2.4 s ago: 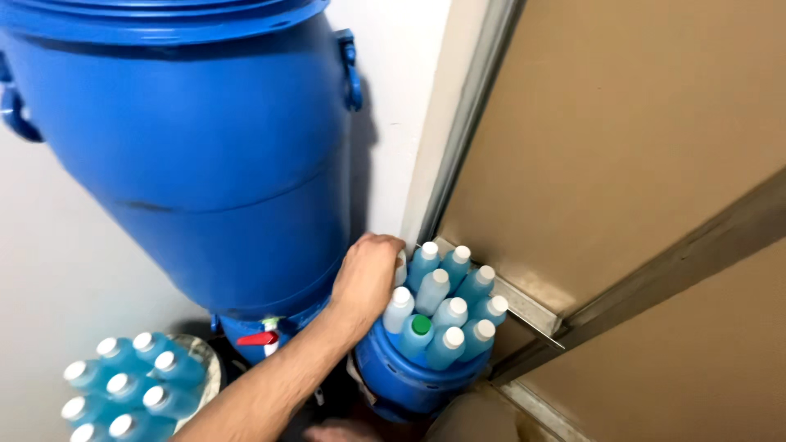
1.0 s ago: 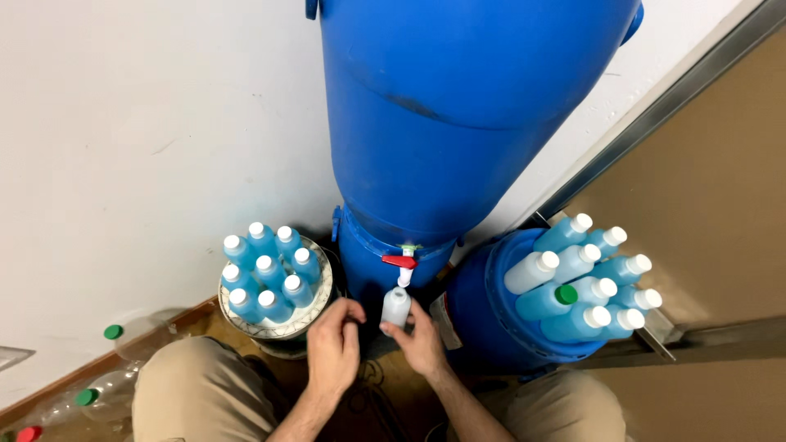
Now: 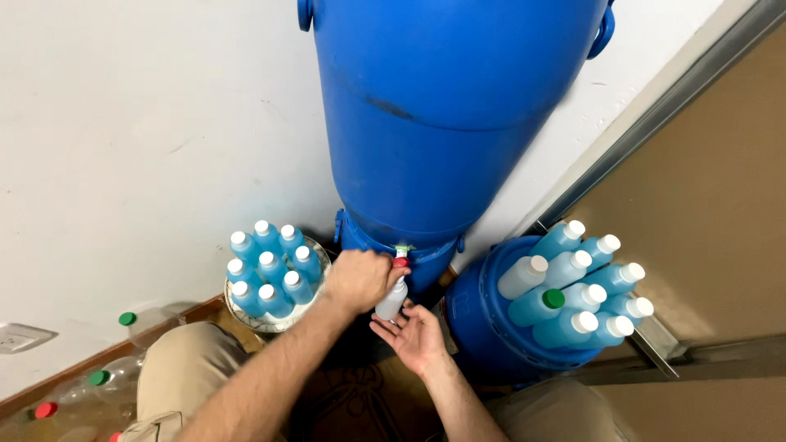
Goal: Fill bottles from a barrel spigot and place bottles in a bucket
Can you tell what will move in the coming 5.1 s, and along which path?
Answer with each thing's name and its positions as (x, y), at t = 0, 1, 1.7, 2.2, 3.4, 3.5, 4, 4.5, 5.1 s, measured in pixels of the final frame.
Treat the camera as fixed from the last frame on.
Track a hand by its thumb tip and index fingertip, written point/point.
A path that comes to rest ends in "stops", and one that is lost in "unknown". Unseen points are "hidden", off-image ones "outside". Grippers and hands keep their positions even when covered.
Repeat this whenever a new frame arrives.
left hand: (411, 268)/(380, 277) (377, 436)/(363, 431) outside outside outside outside outside outside outside
right hand: (405, 312)/(400, 302) (429, 295)/(398, 290) (439, 301)/(403, 297) stops

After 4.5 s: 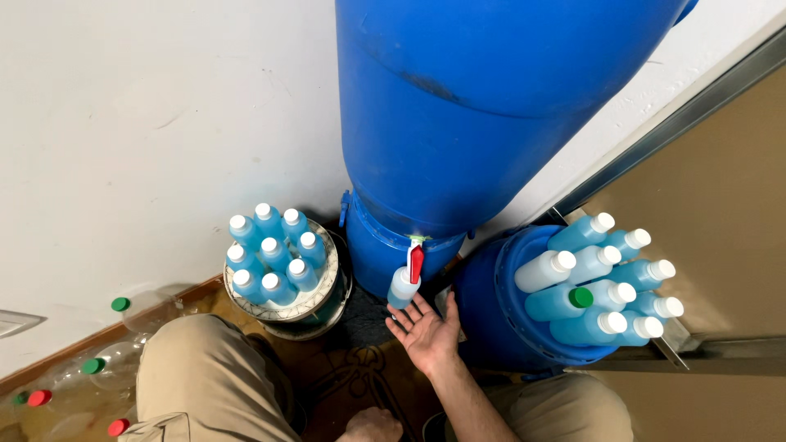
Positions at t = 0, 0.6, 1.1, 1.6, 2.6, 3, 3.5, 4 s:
small translucent plastic bottle: (403, 289) (402, 287) (403, 286) (408, 291) (400, 286) (400, 285) (398, 296) (389, 320)
white screw cap: hidden hidden hidden hidden hidden hidden (359, 308) (378, 310)
left hand: outside (390, 433)/(388, 429) (390, 304)/(396, 302) (419, 278)/(399, 256) (399, 261)/(399, 247) (393, 253)/(407, 243) (367, 312)/(369, 294) (390, 319)/(394, 300)
right hand: (453, 293)/(408, 290) (452, 293)/(409, 289) (453, 289)/(407, 284) (453, 288)/(410, 283) (449, 286)/(407, 283) (389, 304)/(410, 279) (387, 314)/(397, 290) (373, 335)/(389, 301)

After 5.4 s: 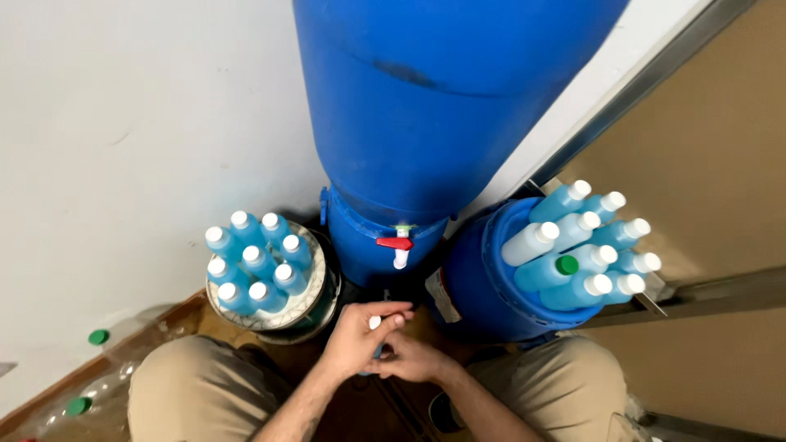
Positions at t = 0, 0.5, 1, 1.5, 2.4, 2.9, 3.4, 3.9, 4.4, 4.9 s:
small translucent plastic bottle: (373, 349) (455, 310) (543, 185) (525, 210) (532, 211) stops
small translucent plastic bottle: (574, 231) (574, 231) (574, 231) (574, 231) (574, 231) (600, 206) (396, 313) (384, 324) (374, 327) (388, 285)
white screw cap: (376, 323) (476, 289) (566, 167) (561, 178) (553, 197) stops
white screw cap: (589, 220) (589, 220) hidden hidden hidden (633, 183) (420, 278) (374, 295) (356, 308) hidden
left hand: (404, 316)/(413, 306) (397, 312)/(409, 313) (407, 319)/(417, 321) (400, 313)/(408, 314) (392, 310)/(399, 308) (390, 312)/(397, 311) (374, 306)/(396, 302) (371, 299)/(380, 284) (370, 307)/(374, 302) (335, 293)/(351, 289)
right hand: (366, 367)/(361, 344) (437, 317)/(462, 284) (532, 194)/(556, 160) (521, 212)/(541, 190) (575, 213)/(588, 200) (611, 197)/(619, 181) (407, 310)/(399, 280) (373, 333)/(372, 304) (369, 345)/(374, 317) (374, 300)/(388, 273)

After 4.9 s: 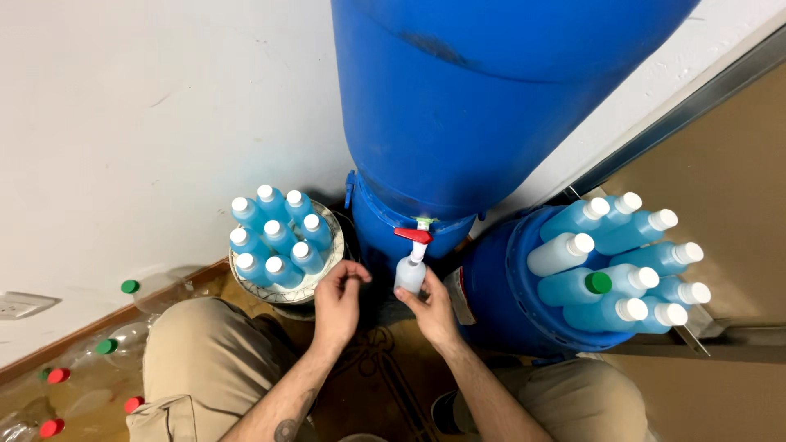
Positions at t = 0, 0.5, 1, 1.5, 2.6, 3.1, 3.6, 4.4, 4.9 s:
left hand: (354, 277)/(370, 275) (424, 242)/(405, 228) (431, 231)/(407, 252) (424, 305)/(407, 332) (400, 407)/(390, 402) (387, 409)/(390, 401) (384, 410)/(384, 408) (379, 405)/(386, 402) (400, 413)/(384, 407)
right hand: (393, 289)/(410, 264) (400, 283)/(412, 263) (416, 268)/(412, 255) (445, 266)/(421, 255) (465, 266)/(419, 256) stops

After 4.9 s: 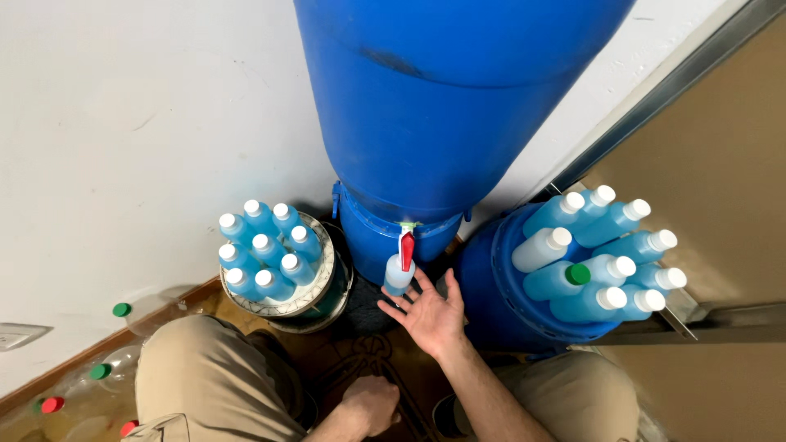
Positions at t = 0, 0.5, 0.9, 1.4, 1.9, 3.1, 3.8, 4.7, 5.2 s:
small translucent plastic bottle: (398, 275) (399, 276) (397, 278) (397, 278) (398, 279) (399, 276) (399, 275) (388, 302) (388, 300)
left hand: (399, 420)/(383, 415) (396, 380)/(391, 383) (386, 299)/(385, 303) (377, 264)/(380, 264) (393, 261)/(390, 262) (394, 261)/(386, 244) (359, 270)/(363, 251) (379, 302)/(392, 282) (383, 298)/(382, 284)
right hand: (449, 269)/(408, 262) (450, 270)/(408, 263) (448, 268)/(406, 262) (448, 267)/(408, 262) (447, 267)/(408, 262) (388, 290)/(398, 256) (388, 291)/(404, 259) (378, 320)/(394, 284) (378, 321)/(394, 283)

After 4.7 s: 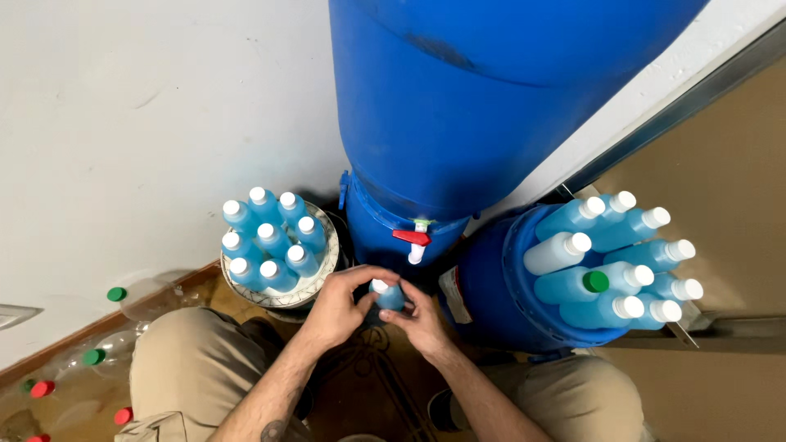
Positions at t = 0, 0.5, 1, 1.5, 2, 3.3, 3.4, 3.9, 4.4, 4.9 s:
small translucent plastic bottle: (389, 296) (390, 294) (386, 289) (390, 288) (385, 311) (596, 243) (604, 245) stops
small translucent plastic bottle: (624, 277) (624, 277) (624, 277) (624, 277) (624, 277) (624, 277) (624, 277) (636, 272) (425, 331) (409, 312)
white screw cap: (379, 285) (376, 283) (372, 274) (372, 273) (389, 282) (621, 235) (628, 235) stops
white screw cap: (642, 275) (642, 275) (642, 275) (642, 275) (642, 275) hidden hidden (647, 243) (445, 299) (387, 280)
left hand: (383, 297)/(398, 277) (386, 293)/(386, 278) (370, 285)/(389, 253) (381, 285)/(381, 259) (398, 296)/(395, 276) (400, 292)/(406, 291) (401, 294)/(406, 293) (400, 293)/(407, 290) (410, 338)/(416, 272) (385, 281)/(398, 276)
right hand: (378, 313)/(395, 277) (378, 314)/(395, 276) (382, 310)/(398, 273) (383, 308)/(398, 273) (376, 325)/(386, 289) (577, 248)/(601, 236) (583, 251)/(610, 242) (626, 250)/(639, 234) (441, 311)/(431, 280) (411, 297)/(392, 301)

